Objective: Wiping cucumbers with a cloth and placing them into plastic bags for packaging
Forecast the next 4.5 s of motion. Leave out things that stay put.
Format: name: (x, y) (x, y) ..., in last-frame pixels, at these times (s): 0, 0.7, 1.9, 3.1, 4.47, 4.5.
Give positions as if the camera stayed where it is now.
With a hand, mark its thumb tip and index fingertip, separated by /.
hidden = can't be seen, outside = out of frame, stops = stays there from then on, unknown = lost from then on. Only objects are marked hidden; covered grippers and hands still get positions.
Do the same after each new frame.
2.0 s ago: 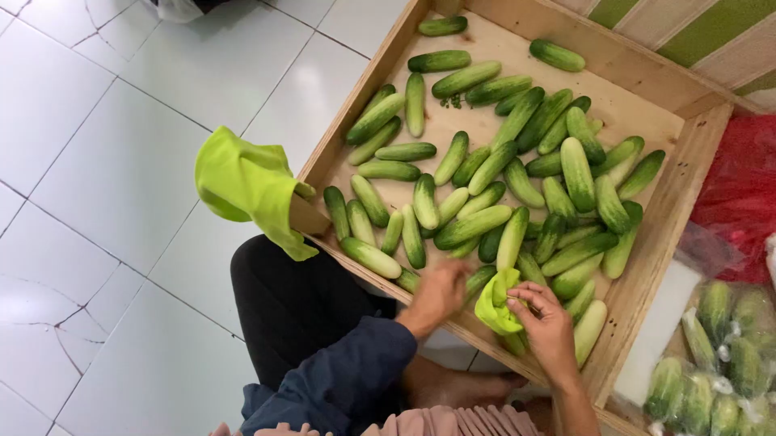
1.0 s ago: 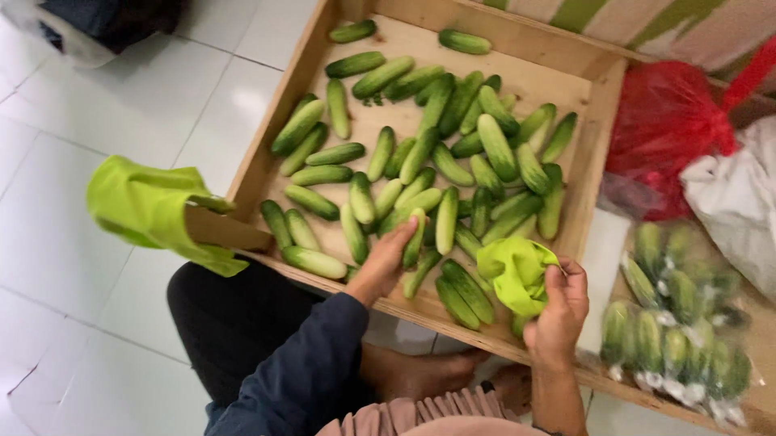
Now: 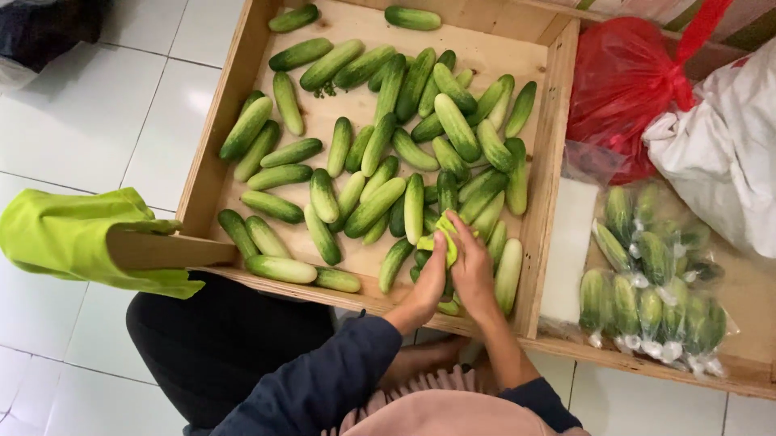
small lime-green wiping cloth: (441, 240) (453, 229) (457, 237) (481, 239) (463, 300) (463, 297)
small pale-green cucumber: hidden hidden hidden (457, 273) (445, 288) (444, 288)
left hand: (444, 219)/(450, 237) (444, 229)/(458, 234) (443, 234)/(457, 238) (436, 248)/(464, 285) (433, 260)/(432, 284) (432, 261)/(430, 284)
right hand: (451, 238)/(445, 210) (452, 233)/(464, 202) (433, 252)/(449, 220) (501, 211)/(489, 207) (476, 268)/(462, 286) (470, 277)/(460, 288)

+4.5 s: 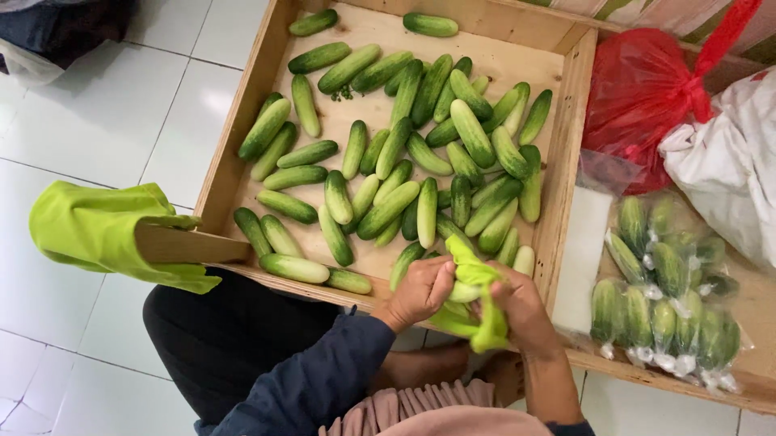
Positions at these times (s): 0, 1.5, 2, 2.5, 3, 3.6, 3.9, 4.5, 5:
small lime-green wiping cloth: (480, 300) (476, 293) (464, 245) (459, 239) (493, 221) (496, 249) (451, 236) (473, 216) (501, 262)
small pale-green cucumber: (462, 291) (449, 253) (469, 289) (464, 278) (458, 267) (471, 274) (467, 272) (460, 267) (454, 263)
left hand: (450, 263)/(446, 286) (441, 234)/(461, 239) (470, 264)/(482, 275) (471, 272)/(479, 254) (465, 286)/(460, 256) (471, 291)/(473, 259) (460, 291)/(465, 261) (463, 282)/(456, 258) (458, 275)/(451, 263)
right hand: (489, 281)/(477, 292) (518, 265)/(498, 279) (490, 232)/(475, 226) (464, 248)/(457, 229) (490, 260)/(485, 236) (532, 232)/(514, 233) (460, 248)/(463, 253) (453, 264)/(454, 247) (546, 255)/(527, 262)

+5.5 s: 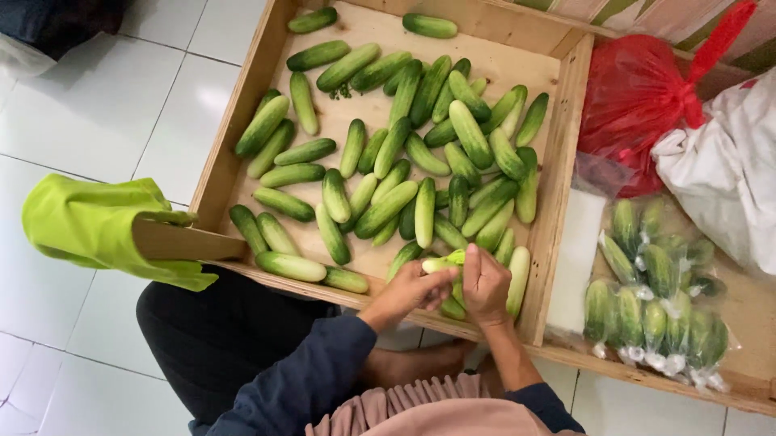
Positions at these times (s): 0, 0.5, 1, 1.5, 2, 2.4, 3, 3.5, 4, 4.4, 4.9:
small lime-green wiping cloth: (457, 258) (458, 278) (454, 231) (448, 229) (449, 227) (440, 226) (466, 259) (470, 256) (435, 223) (437, 222) (439, 270)
small pale-green cucumber: (439, 265) (414, 248) (450, 289) (427, 272) (424, 268) (418, 262) (428, 260) (436, 258) (439, 266) (441, 272) (426, 246)
left hand: (460, 269)/(449, 290) (400, 219)/(424, 232) (463, 268)/(465, 251) (435, 235)/(453, 236) (404, 222)/(446, 229) (397, 221)/(437, 227) (424, 235)/(445, 230) (437, 236)/(447, 223) (407, 231)/(433, 226) (429, 233)/(445, 239) (403, 221)/(425, 218)
right hand: (471, 246)/(468, 272) (494, 256)/(482, 262) (465, 234)/(457, 224) (432, 263)/(432, 234) (431, 247)/(427, 223) (417, 256)/(411, 235) (487, 239)/(492, 246) (456, 263)/(462, 264) (421, 261)/(416, 234) (438, 242)/(433, 219) (453, 258)/(440, 244)

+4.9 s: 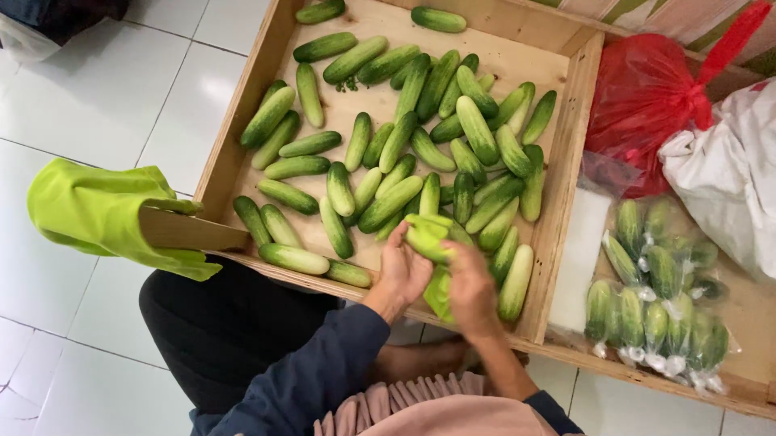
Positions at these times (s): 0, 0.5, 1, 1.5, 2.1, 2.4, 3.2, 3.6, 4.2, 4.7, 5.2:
small lime-green wiping cloth: (440, 269) (464, 235) (460, 270) (428, 245) (440, 259) (427, 246) (457, 258) (441, 239) (479, 230) (446, 237) (453, 240)
small pale-green cucumber: (427, 245) (436, 273) (447, 285) (431, 278) (438, 276) (440, 275) (445, 275) hidden hidden hidden (451, 274)
left hand: (404, 219)/(426, 216) (420, 233)/(453, 241) (464, 264)/(467, 247) (414, 226)/(448, 230) (434, 226)/(463, 231) (441, 239)/(461, 246) (453, 237)/(473, 246) (452, 235)/(467, 240) (467, 254)/(467, 237) (448, 240)/(459, 242) (453, 254)/(459, 270)
right hand: (454, 257)/(441, 243) (435, 256)/(424, 243) (460, 236)/(449, 234) (428, 252)/(422, 233) (440, 237)/(441, 206) (424, 257)/(433, 225) (455, 224)/(460, 194) (434, 249)/(442, 216) (483, 223)/(480, 218) (443, 248)/(439, 228) (456, 240)/(451, 238)

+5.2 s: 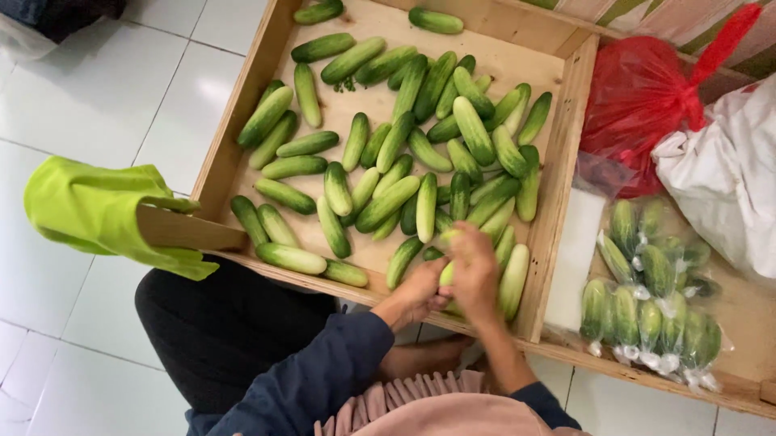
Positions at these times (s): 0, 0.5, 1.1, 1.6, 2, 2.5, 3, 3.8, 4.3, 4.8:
small lime-green wiping cloth: (450, 240) (474, 266) (475, 262) (476, 269) (467, 258) (488, 291) (474, 299) (489, 310) (481, 319) (482, 293)
small pale-green cucumber: (447, 274) (460, 253) (443, 256) (448, 268) (455, 277) (462, 278) (463, 278) (483, 283) (497, 282) (536, 273)
left hand: (450, 254)/(456, 270) (443, 238)/(458, 271) (425, 234)/(451, 243) (471, 286)/(478, 272) (470, 282)/(469, 264) (464, 286)/(474, 263) (463, 287)/(472, 261) (487, 292)/(495, 273) (495, 284)/(505, 265) (536, 265)/(534, 262)
right hand: (453, 240)/(448, 238) (504, 233)/(487, 249) (483, 248)/(485, 227) (484, 224)/(478, 261) (459, 255)/(460, 243) (508, 236)/(489, 255) (491, 259)/(486, 265) (509, 274)/(503, 278) (506, 277)/(506, 272) (541, 289)/(549, 270)

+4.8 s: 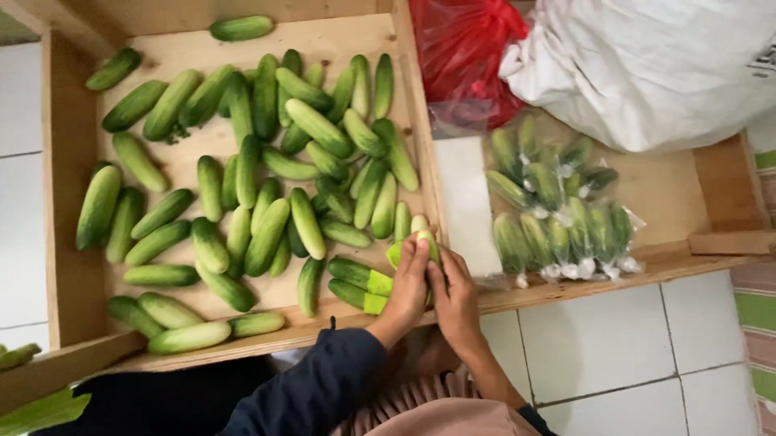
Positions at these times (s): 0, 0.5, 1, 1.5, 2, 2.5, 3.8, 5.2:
small pale-green cucumber: (424, 246) (523, 252) (559, 257) (449, 273) (378, 246) (374, 216) (465, 202) (384, 262)
clear plastic bag: hidden (458, 198) (469, 209) (415, 245) (300, 287) (327, 243) (355, 221) (304, 242)
left hand: (421, 239)/(425, 232) (480, 237)/(476, 223) (493, 247)/(484, 251) (413, 248)/(413, 250) (285, 273)/(287, 274) (321, 263)/(323, 263) (318, 236)/(312, 246) (337, 258)/(338, 260)
right hand: (430, 262)/(433, 238) (527, 250)/(525, 245) (556, 260)/(560, 233) (417, 273)/(424, 262) (358, 280)/(359, 255) (349, 236)/(363, 217) (440, 216)/(455, 207) (353, 270)/(372, 262)

